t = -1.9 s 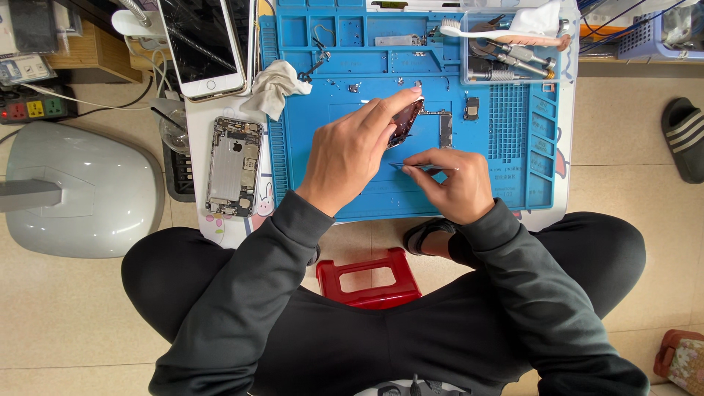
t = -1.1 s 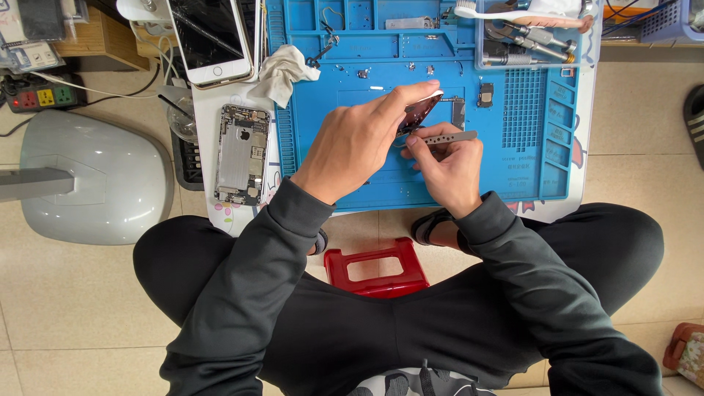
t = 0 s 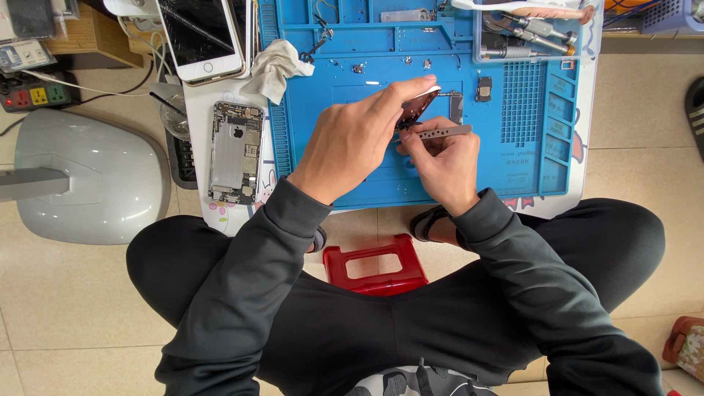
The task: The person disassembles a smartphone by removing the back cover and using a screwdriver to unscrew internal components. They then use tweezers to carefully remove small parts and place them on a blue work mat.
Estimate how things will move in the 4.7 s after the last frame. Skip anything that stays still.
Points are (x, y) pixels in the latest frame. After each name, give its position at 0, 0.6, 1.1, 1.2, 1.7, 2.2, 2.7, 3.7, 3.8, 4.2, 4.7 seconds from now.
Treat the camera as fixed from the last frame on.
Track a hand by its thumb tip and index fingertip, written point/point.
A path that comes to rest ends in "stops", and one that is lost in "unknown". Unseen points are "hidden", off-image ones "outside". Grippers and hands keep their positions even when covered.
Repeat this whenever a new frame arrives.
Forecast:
rose-gold phone back housing: (415, 108) (406, 102) (406, 102) (405, 103) (403, 105) (400, 102) (399, 100) (403, 93) stops
metal tweezers: (436, 132) (545, 116) (566, 95) (558, 91) (555, 94) (548, 99) stops
gray precision screwdriver: (532, 26) (532, 26) (532, 26) (532, 26) (532, 26) (542, 29) (578, 10) (412, 110) stops
left hand: (397, 111)/(426, 81) (393, 103)/(405, 71) (385, 108)/(401, 73) (385, 109)/(401, 73) (390, 109)/(387, 91) (383, 119)/(385, 95) (376, 122)/(381, 113) stops
right hand: (406, 130)/(406, 139) (503, 108)/(505, 104) (564, 95)/(565, 90) (557, 94)/(561, 88) (548, 82)/(560, 80) (564, 31)/(562, 28) (603, 0)/outside (403, 109)/(408, 109) stops

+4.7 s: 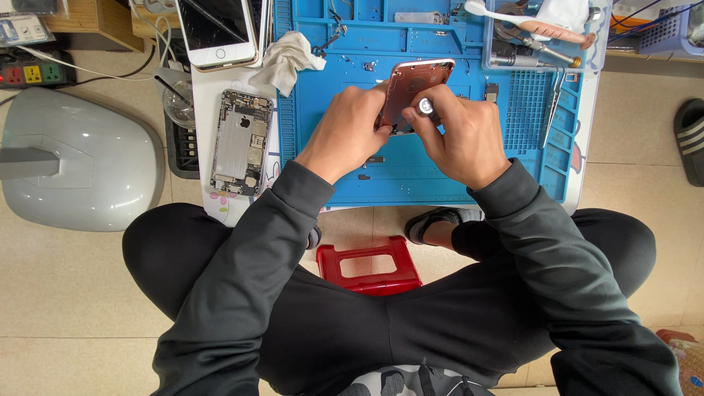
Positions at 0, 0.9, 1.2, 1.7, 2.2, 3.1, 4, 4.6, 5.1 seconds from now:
gray precision screwdriver: (422, 108) (402, 113) hidden hidden hidden hidden hidden hidden hidden
right hand: (414, 109)/(419, 108) (400, 104)/(398, 103) (401, 109)/(392, 103) (397, 103)/(392, 100) (397, 106)/(390, 99) (397, 105)/(393, 105) (403, 107)/(394, 104) (399, 105)/(397, 106) (400, 103)/(400, 102)

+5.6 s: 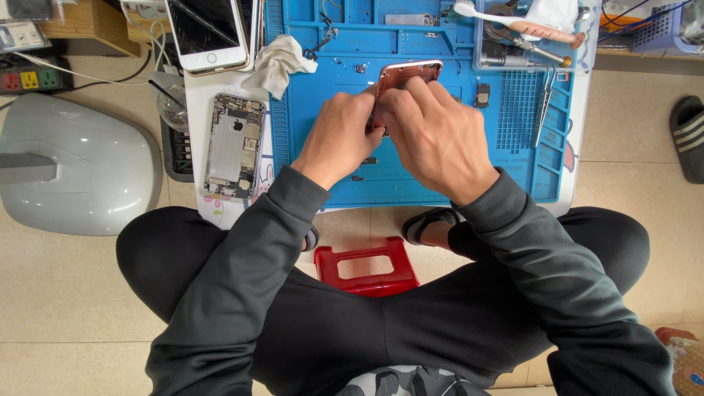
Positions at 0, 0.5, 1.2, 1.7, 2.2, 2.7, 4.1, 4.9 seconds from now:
rose-gold phone back housing: (404, 90) (404, 94) (404, 94) (404, 95) (398, 76) (412, 87) (388, 76) (423, 116)
gray precision screwdriver: hidden (408, 115) (406, 113) (458, 108) (465, 135) (463, 139) (450, 134) (454, 139)
left hand: (376, 125)/(375, 121) (378, 123)/(380, 112) (375, 122)/(375, 119) (375, 121)/(370, 120) (401, 129)/(394, 107) (412, 133)/(415, 108) (408, 129)/(397, 117) (424, 137)/(409, 137)
right hand: (387, 110)/(387, 101) (394, 112)/(392, 96) (392, 104)/(396, 103) (468, 85)/(475, 74) (433, 131)/(435, 132) (425, 124)/(419, 132) (430, 142)/(416, 144) (428, 149)/(432, 155)

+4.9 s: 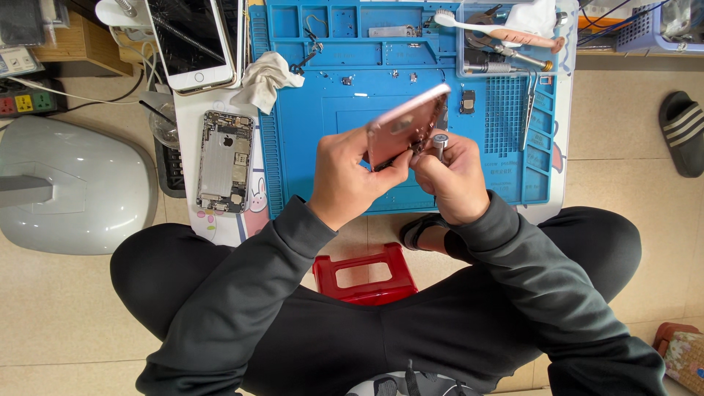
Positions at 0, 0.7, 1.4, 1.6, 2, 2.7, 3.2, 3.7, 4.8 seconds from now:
rose-gold phone back housing: (407, 128) (388, 102) (373, 89) (371, 83) (381, 96) (387, 102) (386, 100) (373, 81) (363, 75)
gray precision screwdriver: (440, 147) (440, 143) (599, 57) (579, 12) (525, 46) (512, 39) stops
pink and white toothbrush: (499, 32) (499, 32) (499, 32) (499, 32) (499, 32) (501, 28) (515, 18) outside (261, 55)
left hand: (407, 148)/(393, 149) (400, 144)/(386, 139) (398, 132)/(386, 114) (393, 131)/(382, 109) (387, 140)/(384, 121) (385, 141)/(376, 136) (386, 140)/(374, 136) (380, 133)/(374, 120) (369, 143)/(363, 129)
right hand: (415, 159)/(419, 164) (411, 157)/(416, 159) (628, 11)/(574, 37) (599, 8)/(593, 6) (525, 47)/(535, 38) (541, 32)/(533, 25) (568, 12)/(570, 12) outside (271, 136)/(265, 109)

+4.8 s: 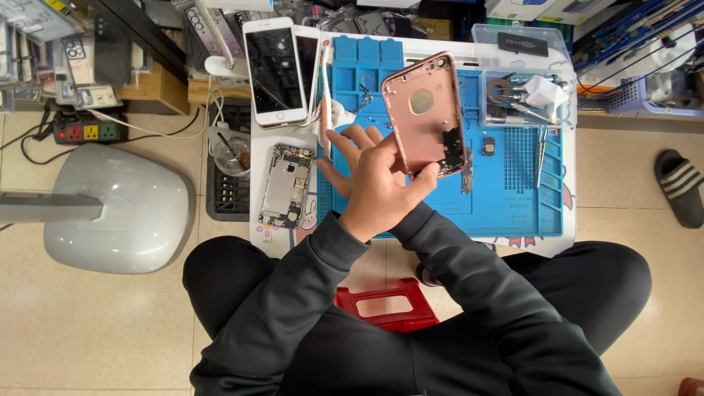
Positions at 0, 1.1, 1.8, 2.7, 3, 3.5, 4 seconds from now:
rose-gold phone back housing: (426, 117) (417, 127) (419, 132) (424, 145) stops
metal tweezers: (541, 155) (541, 155) (541, 155) (541, 155) (541, 155) (518, 177) (473, 219)
white wipe: (544, 92) (570, 101) hidden hidden hidden hidden hidden
left hand: (427, 167)/(422, 156) (420, 157)/(414, 158) (419, 162)/(412, 164) (416, 166)/(405, 169) (417, 166)/(414, 162) (416, 169)/(403, 169) (419, 171)/(415, 160)
right hand: (328, 164)/(327, 142) (588, 90)/(587, 90) (540, 104)/(545, 97) (550, 99)/(552, 99) (541, 140)/(560, 134) (533, 169)/(519, 162) (453, 217)/(451, 217)

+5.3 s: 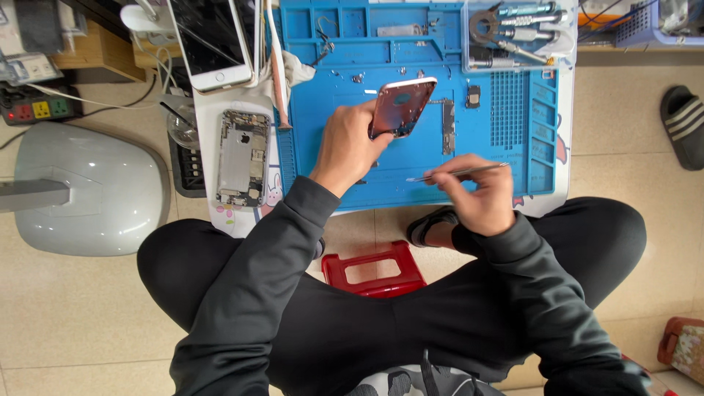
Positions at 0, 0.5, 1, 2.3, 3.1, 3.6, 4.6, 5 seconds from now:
rose-gold phone back housing: (400, 108) (403, 116) (412, 117) (419, 121) (410, 121) (414, 119) (410, 110) (410, 111)
metal tweezers: (462, 172) (488, 79) (483, 91) (487, 120) (467, 144) (477, 129) (435, 150) (431, 147)
left hand: (390, 136)/(387, 122) (390, 134)/(391, 114) (415, 116)/(412, 88) (413, 112)/(414, 109) (409, 110)/(409, 106) (411, 114)/(411, 97) (401, 98)/(406, 83) (403, 101)/(406, 89)
right hand: (429, 171)/(431, 174) (460, 75)/(454, 78) (453, 87)/(448, 90) (449, 113)/(448, 112) (435, 135)/(427, 130) (439, 118)/(438, 117) (417, 144)/(416, 144) (417, 141)/(416, 142)

